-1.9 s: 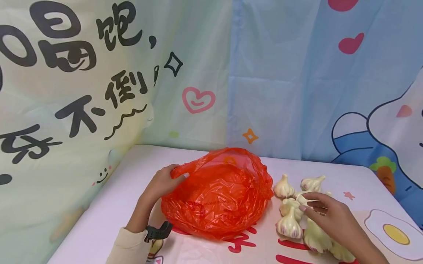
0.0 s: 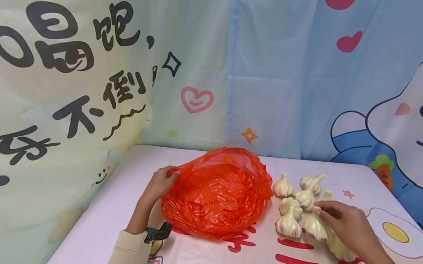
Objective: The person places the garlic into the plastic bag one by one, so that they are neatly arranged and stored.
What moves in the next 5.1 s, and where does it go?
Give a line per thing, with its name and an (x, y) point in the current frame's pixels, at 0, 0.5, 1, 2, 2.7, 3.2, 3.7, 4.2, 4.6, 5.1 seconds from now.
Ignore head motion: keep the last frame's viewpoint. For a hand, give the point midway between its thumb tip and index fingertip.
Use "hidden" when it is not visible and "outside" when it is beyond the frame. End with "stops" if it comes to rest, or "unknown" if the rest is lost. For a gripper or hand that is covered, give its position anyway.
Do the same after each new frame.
white garlic bulb: (316, 227) (307, 210) (288, 197) (249, 180) (223, 171) (210, 170) (212, 167) (208, 169) stops
right hand: (318, 207) (314, 192) (296, 179) (256, 164) (232, 158) (220, 157) (222, 156) (216, 157) stops

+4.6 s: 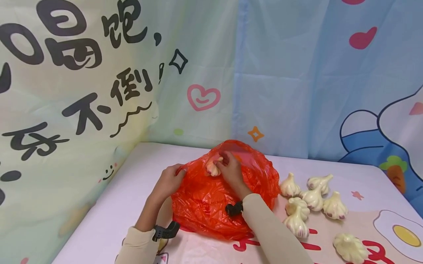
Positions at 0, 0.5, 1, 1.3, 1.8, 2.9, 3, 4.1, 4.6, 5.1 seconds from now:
right hand: (222, 156) (222, 156) (227, 153) (230, 156) (238, 167) (274, 189) (281, 191) (307, 208) (300, 207) (297, 209)

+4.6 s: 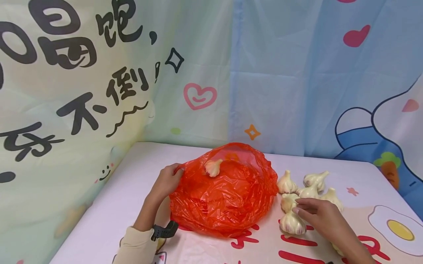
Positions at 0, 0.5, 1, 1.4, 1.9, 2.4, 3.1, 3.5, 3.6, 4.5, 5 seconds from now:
white garlic bulb: (293, 224) (293, 225) (290, 224) (286, 212) (275, 198) (266, 188) (255, 171) (249, 169) (247, 168) (233, 167) (231, 166)
right hand: (296, 204) (294, 206) (292, 205) (291, 195) (284, 182) (275, 173) (264, 158) (257, 155) (254, 155) (242, 155) (240, 154)

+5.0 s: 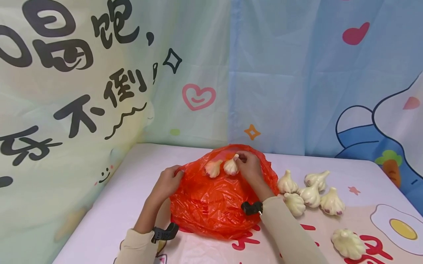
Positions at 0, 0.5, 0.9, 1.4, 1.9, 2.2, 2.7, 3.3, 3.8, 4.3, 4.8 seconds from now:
right hand: (240, 155) (239, 156) (240, 155) (240, 153) (238, 153) (239, 162) (258, 173) (280, 181) (285, 185) (286, 188) (286, 193)

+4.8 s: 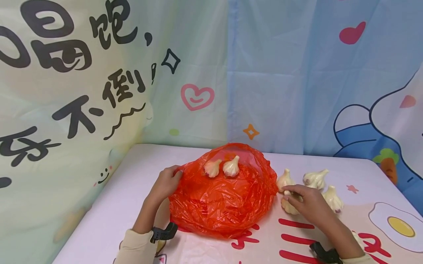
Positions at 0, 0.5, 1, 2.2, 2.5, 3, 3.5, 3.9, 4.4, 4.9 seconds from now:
white garlic bulb: (290, 205) (288, 201) (289, 190) (259, 176) (252, 175) (239, 171) (230, 172) (224, 176) (210, 184) (205, 185)
right hand: (285, 191) (287, 187) (289, 176) (265, 162) (257, 162) (244, 159) (237, 161) (231, 164) (218, 171) (212, 173)

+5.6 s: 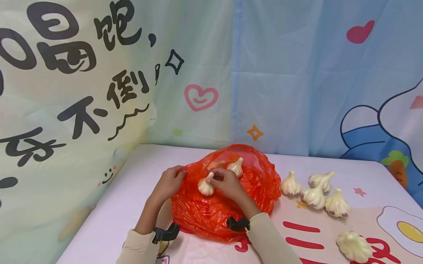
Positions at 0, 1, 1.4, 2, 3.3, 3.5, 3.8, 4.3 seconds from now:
right hand: (213, 175) (219, 174) (230, 182) (254, 195) (316, 210) (334, 212) (348, 214) (348, 224)

